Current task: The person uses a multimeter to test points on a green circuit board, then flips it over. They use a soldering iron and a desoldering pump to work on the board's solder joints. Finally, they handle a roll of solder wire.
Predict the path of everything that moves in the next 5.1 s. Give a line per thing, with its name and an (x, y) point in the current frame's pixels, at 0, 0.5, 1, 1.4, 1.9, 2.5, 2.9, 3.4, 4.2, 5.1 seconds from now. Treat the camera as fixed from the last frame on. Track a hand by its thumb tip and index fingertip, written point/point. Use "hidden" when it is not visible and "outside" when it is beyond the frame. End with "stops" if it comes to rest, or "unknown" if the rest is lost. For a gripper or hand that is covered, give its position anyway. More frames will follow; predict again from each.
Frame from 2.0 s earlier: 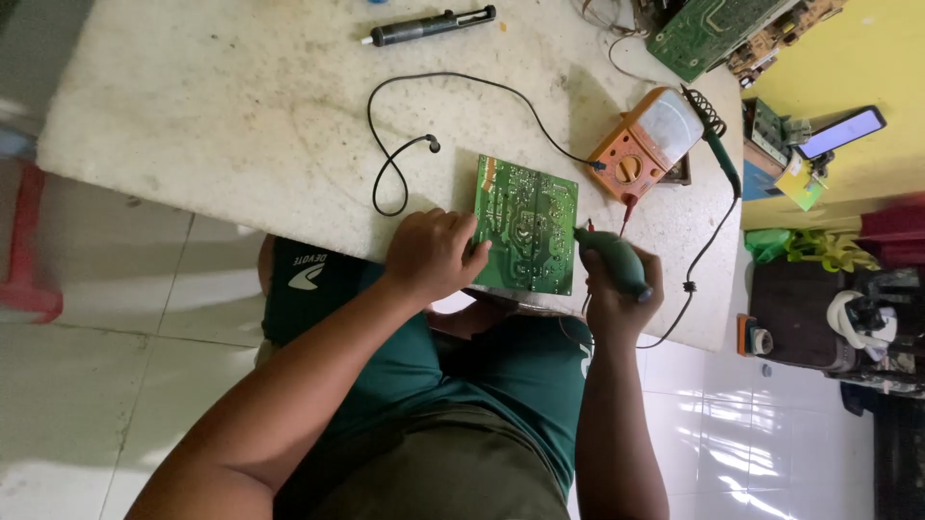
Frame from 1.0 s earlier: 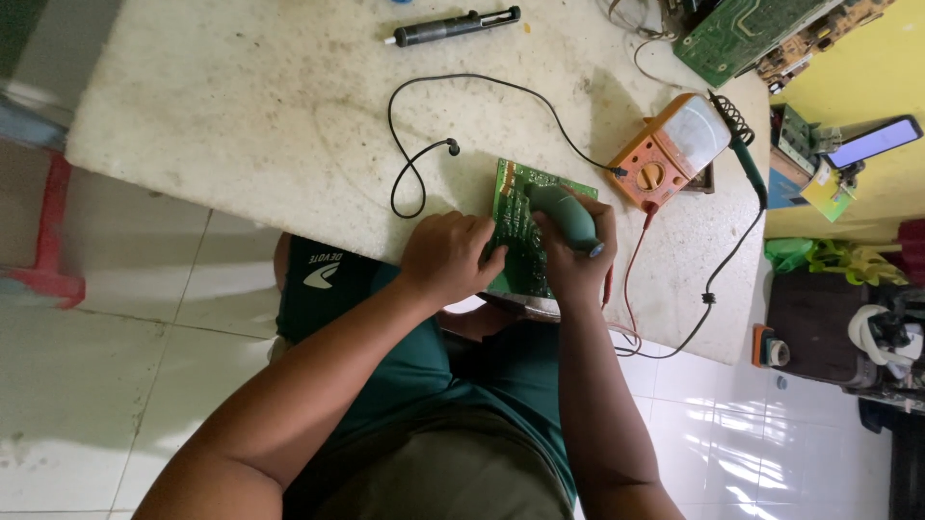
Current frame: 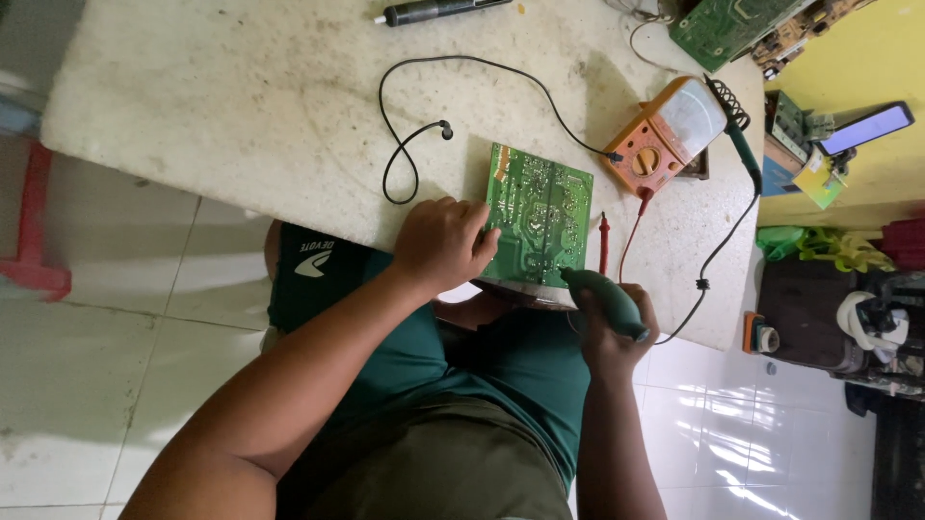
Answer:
green and brown circuit board: (536, 220) (538, 221) (538, 219) (536, 221) (536, 224) (545, 217) (537, 225) (534, 218) (531, 188) (529, 190)
green rubber air blower: (607, 300) (626, 284) (630, 242) (607, 208) (570, 226) (678, 273) (681, 212) stops
left hand: (496, 231)/(474, 233) (495, 231)/(476, 232) (495, 232)/(476, 232) (495, 230)/(474, 234) (498, 233)/(474, 236) (500, 226)/(486, 219) (571, 232)/(562, 146) (565, 187)/(556, 166) (541, 266)/(542, 245) (525, 291)/(537, 274)
right hand: (585, 293)/(604, 304) (602, 272)/(616, 284) (608, 235)/(625, 244) (578, 199)/(610, 196) (530, 227)/(569, 212) (653, 261)/(698, 263) (632, 258)/(658, 245) (635, 258)/(647, 250) (634, 258)/(645, 250) (642, 252)/(657, 242)

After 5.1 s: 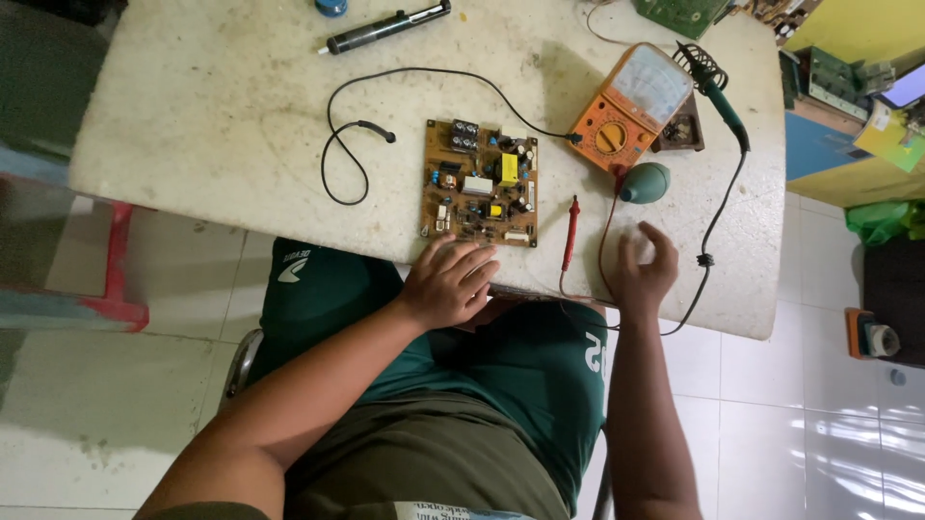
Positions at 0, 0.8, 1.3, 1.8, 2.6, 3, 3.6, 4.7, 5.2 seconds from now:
green rubber air blower: (643, 182) (580, 174) (527, 117) (502, 85) (524, 107) (544, 112) (563, 165) (509, 54) (523, 36)
right hand: (627, 236)/(641, 224) (642, 160)/(597, 148) (554, 67)/(527, 99) (536, 36)/(508, 59) (539, 41)/(526, 88) (562, 46)/(548, 91) (589, 109)/(556, 142) (469, 49)/(485, 50) (506, 127)/(509, 116)

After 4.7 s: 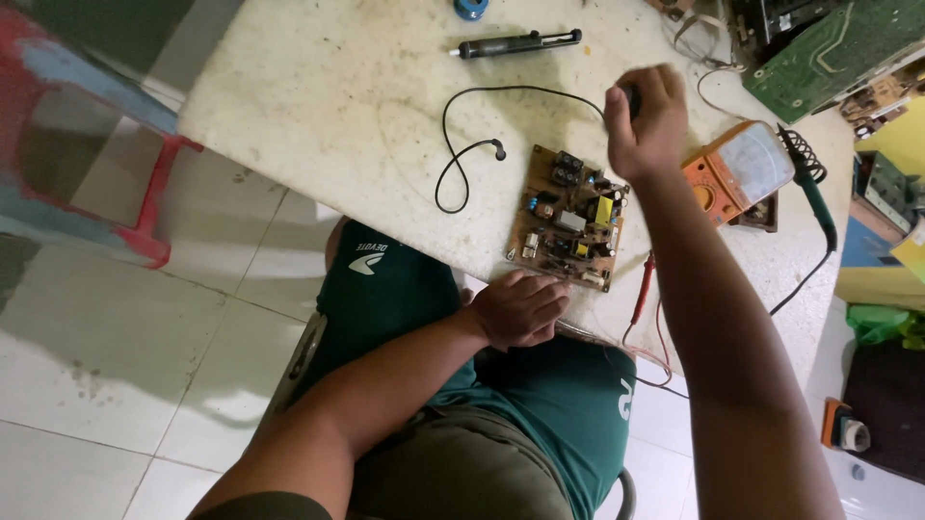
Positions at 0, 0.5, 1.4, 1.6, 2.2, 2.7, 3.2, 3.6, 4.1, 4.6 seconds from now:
green and brown circuit board: (568, 217) (568, 217) (606, 187) (628, 148) (584, 188) stops
green rubber air blower: (632, 100) (638, 81) stops
red multimeter probe: (643, 289) (643, 289) (643, 289) (643, 289) (643, 289) (646, 284) (751, 274) (735, 280) (688, 272) (688, 272)
teal soldering iron: (814, 196) (814, 196) (814, 196) (814, 196) (814, 196) (814, 196) (814, 196) (814, 196) (814, 196) (835, 193)
left hand: (556, 316)/(565, 299) (554, 316)/(564, 301) (561, 318)/(568, 299) (557, 318)/(569, 301) (556, 323)/(568, 309) (543, 287)/(543, 274) (542, 287)/(540, 274) (545, 286)/(542, 274) (547, 284)/(541, 272) (546, 278)/(538, 280)
right hand: (612, 92)/(615, 92) (600, 165)/(605, 155) (669, 194)/(667, 168) (660, 181)/(675, 149) (693, 247)/(711, 241) (634, 299)/(636, 276) (740, 274)/(748, 271) (716, 281)/(736, 269) (750, 269)/(756, 258) (871, 216)/(857, 220)

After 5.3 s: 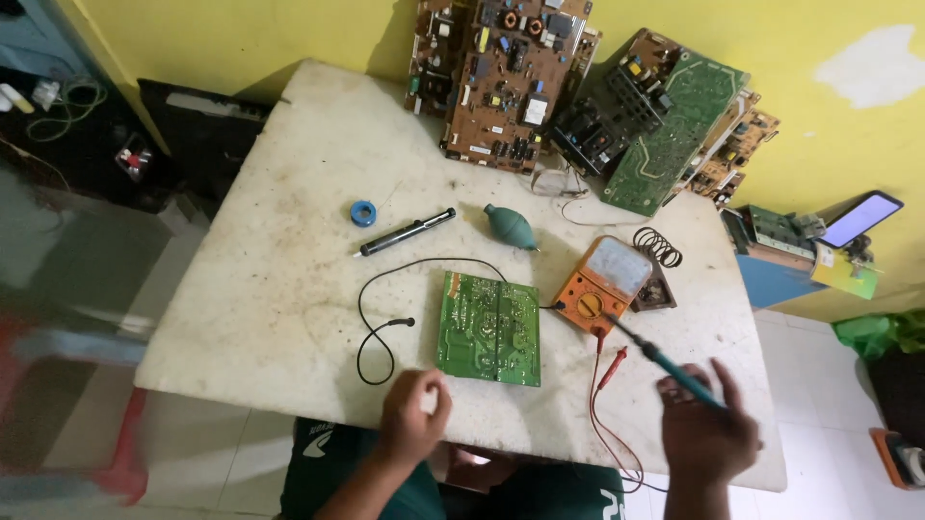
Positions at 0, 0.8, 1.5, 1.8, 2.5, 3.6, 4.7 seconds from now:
black multimeter probe: (402, 321) (396, 313) (435, 257) (441, 256) (437, 257) (451, 266) (457, 266)
teal soldering iron: (672, 370) (546, 345) (552, 335) stops
left hand: (441, 385)/(445, 386) (407, 313)/(411, 310) (446, 259)/(451, 259) (459, 264)/(454, 261) (458, 264)/(448, 258) (467, 279)/(461, 270) (476, 279)/(470, 270)
right hand: (737, 401)/(716, 362) (558, 362)/(553, 351) (565, 351)/(570, 349) (567, 347)/(573, 346) (569, 349)/(569, 340) (556, 345)/(562, 345) (564, 346)/(570, 345)

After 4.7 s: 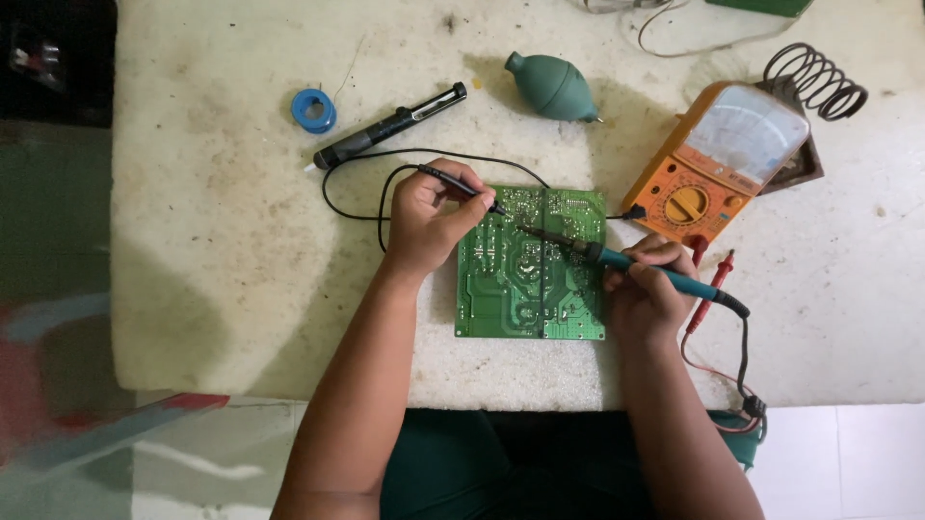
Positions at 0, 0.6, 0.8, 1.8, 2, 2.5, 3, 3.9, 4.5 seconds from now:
black multimeter probe: (461, 186) (474, 195) (470, 191) (388, 236) stops
black desoldering pump: (389, 126) (389, 126) (389, 126) (389, 126) (389, 126) (399, 119) (369, 46) (196, 266) (240, 376)
left hand: (494, 200)/(483, 186) (502, 211)/(497, 200) (499, 204)/(489, 192) (404, 239)/(405, 239) (411, 272)/(382, 235) (404, 104)/(409, 88) (382, 71)/(367, 53) (174, 281)/(209, 287) (313, 415)/(295, 394)

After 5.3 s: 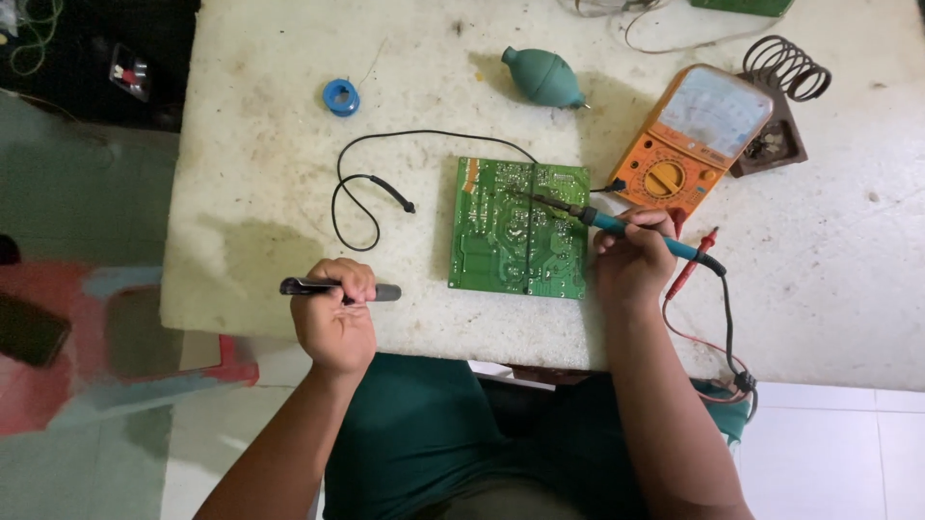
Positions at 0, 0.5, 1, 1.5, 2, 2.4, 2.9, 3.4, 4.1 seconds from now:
black desoldering pump: (341, 290) (326, 280) (411, 211) (421, 213) (423, 211) (423, 212) (403, 231) (329, 306) (366, 282)
left hand: (340, 293)/(351, 302) (359, 291)/(353, 276) (419, 207)/(415, 201) (427, 210)/(426, 199) (429, 209)/(428, 200) (431, 210)/(430, 200) (410, 225)/(406, 219) (270, 339)/(341, 312) (373, 277)/(365, 266)

